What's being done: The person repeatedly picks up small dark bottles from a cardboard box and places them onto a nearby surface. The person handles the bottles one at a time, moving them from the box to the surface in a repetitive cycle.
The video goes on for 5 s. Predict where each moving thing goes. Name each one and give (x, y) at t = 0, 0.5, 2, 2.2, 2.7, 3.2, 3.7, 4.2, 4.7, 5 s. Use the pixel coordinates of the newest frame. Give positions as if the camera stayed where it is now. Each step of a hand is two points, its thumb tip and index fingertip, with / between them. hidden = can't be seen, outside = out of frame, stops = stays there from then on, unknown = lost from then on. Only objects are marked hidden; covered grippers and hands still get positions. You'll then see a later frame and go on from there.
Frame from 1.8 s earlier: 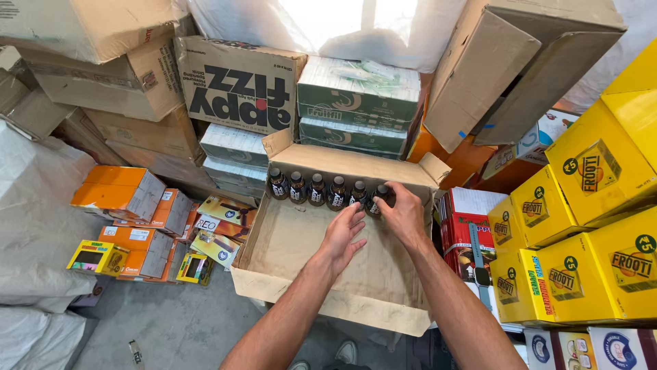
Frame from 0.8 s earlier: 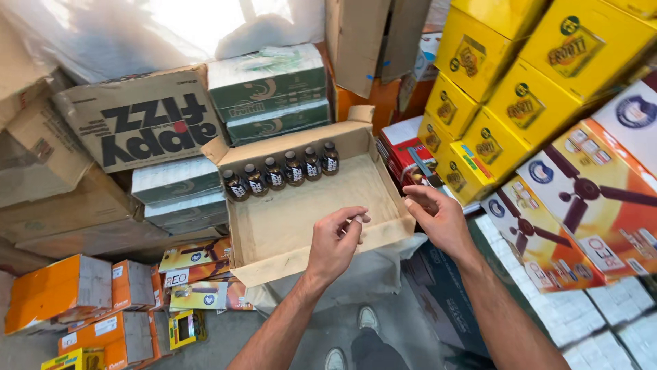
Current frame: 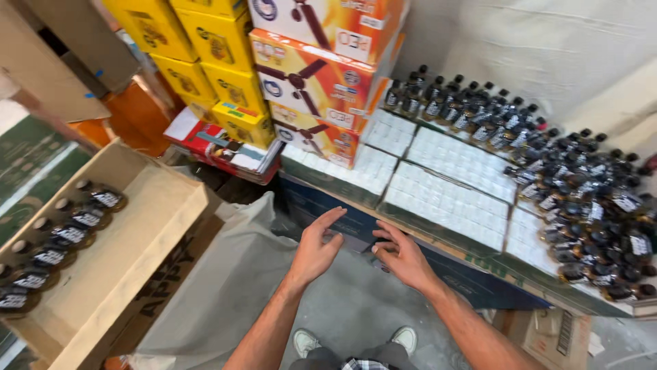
small dark Appy Fizz bottle: hidden hidden (525, 262) (488, 250) (353, 242) (230, 241) (141, 203) (120, 182) (113, 181) (114, 180)
left hand: (339, 235)/(346, 208) (510, 272)/(508, 238) (554, 275)/(539, 248) (525, 263)/(504, 237) (368, 262)/(350, 235) (232, 263)/(207, 236) (149, 217)/(120, 199) (103, 197)/(120, 204) (90, 183)/(116, 199) (102, 186)/(121, 201)
right hand: (374, 250)/(378, 223) (543, 276)/(547, 252) (552, 255)/(544, 247) (517, 241)/(506, 229) (360, 253)/(353, 224) (218, 258)/(213, 228) (102, 202)/(108, 191) (96, 170)/(102, 168) (99, 169)/(82, 164) (110, 162)/(92, 157)

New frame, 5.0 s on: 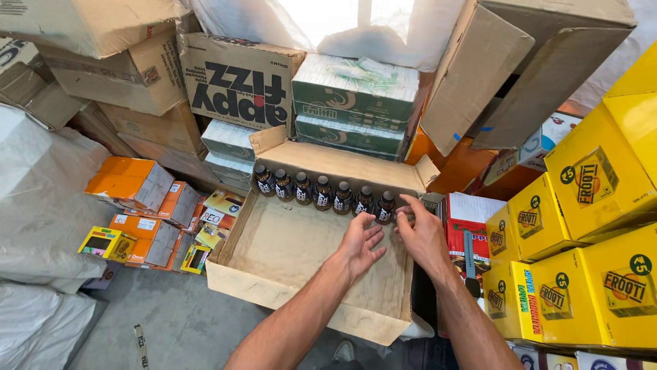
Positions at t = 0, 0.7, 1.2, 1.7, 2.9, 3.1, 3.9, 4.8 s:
left hand: (376, 216)/(369, 219) (366, 281)/(384, 242) outside/(370, 332) outside outside outside outside outside
right hand: (402, 216)/(400, 196) (406, 257)/(403, 235) (393, 353)/(401, 323) outside outside outside outside outside

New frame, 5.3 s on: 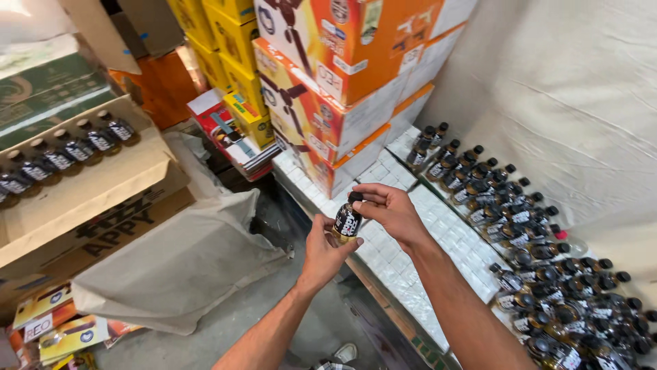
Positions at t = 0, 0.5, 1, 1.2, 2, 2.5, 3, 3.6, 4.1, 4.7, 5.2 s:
small dark Appy Fizz bottle: (347, 220) (219, 207) (96, 155) (94, 143) (135, 127) stops
left hand: (362, 240)/(338, 224) (224, 229)/(203, 214) (42, 172)/(72, 161) (8, 156)/(72, 155) (78, 138)/(105, 143) (78, 134)/(101, 141) (92, 141)/(103, 138) (101, 164)/(111, 166) (203, 197)/(221, 204) (357, 211)/(366, 211) (409, 172)/(411, 174)
right hand: (351, 207)/(352, 189) (182, 193)/(185, 172) (58, 147)/(54, 119) (65, 134)/(57, 111) (119, 118)/(108, 108) (115, 106)/(105, 96) (128, 121)/(113, 116) (189, 170)/(181, 181) (284, 225)/(270, 223) (411, 230)/(406, 218) (428, 194)/(429, 181)

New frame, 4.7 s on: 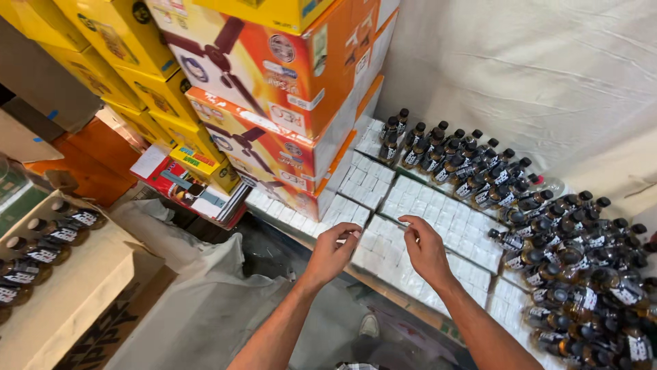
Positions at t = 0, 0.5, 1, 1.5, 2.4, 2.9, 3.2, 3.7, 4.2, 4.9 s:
small dark Appy Fizz bottle: (389, 146) (389, 146) (388, 150) (384, 172) (338, 219) (182, 302) (75, 358) outside outside outside
left hand: (354, 234)/(361, 230) (388, 173)/(389, 173) (374, 139)/(379, 150) (388, 169)/(379, 153) (331, 224)/(337, 213) (140, 342)/(148, 314) outside outside outside outside
right hand: (410, 232)/(401, 221) (410, 185)/(407, 172) (396, 127)/(398, 119) (393, 153)/(391, 144) (340, 200)/(329, 187) (133, 321)/(115, 300) outside outside outside outside

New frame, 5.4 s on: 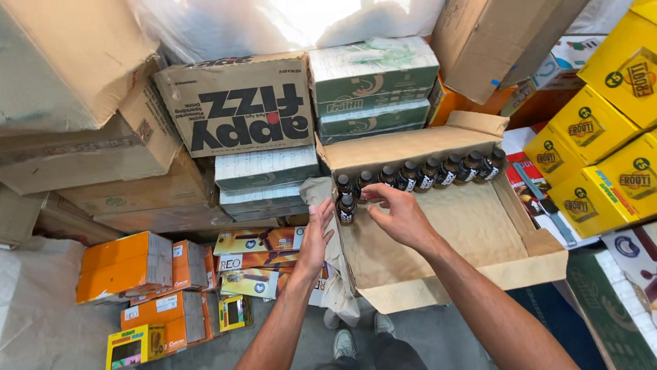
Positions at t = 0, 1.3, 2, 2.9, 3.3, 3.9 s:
left hand: (311, 206)/(329, 199) outside outside outside outside outside
right hand: (369, 208)/(361, 191) outside outside outside outside outside

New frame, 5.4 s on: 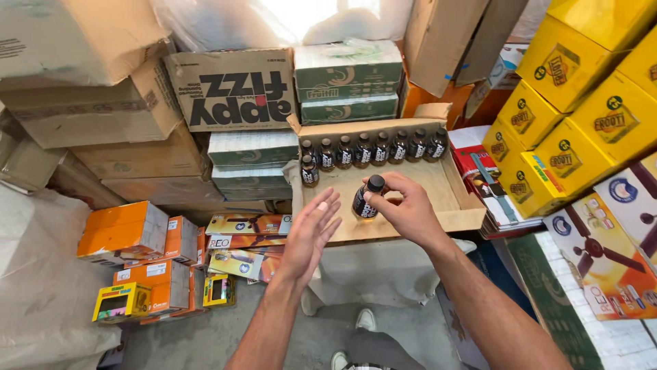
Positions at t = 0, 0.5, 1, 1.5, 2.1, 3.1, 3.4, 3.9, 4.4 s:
small dark Appy Fizz bottle: (368, 198) (334, 175) (326, 171) (331, 172) (331, 172) hidden hidden hidden hidden
left hand: (324, 207)/(330, 189) (308, 180)/(308, 170) (311, 170)/(312, 164) (325, 168)/(329, 167) (397, 196)/(408, 183) outside outside outside outside
right hand: (364, 195)/(363, 184) (333, 172)/(333, 161) (332, 167)/(328, 153) (345, 167)/(341, 149) (453, 217)/(462, 190) outside outside outside outside

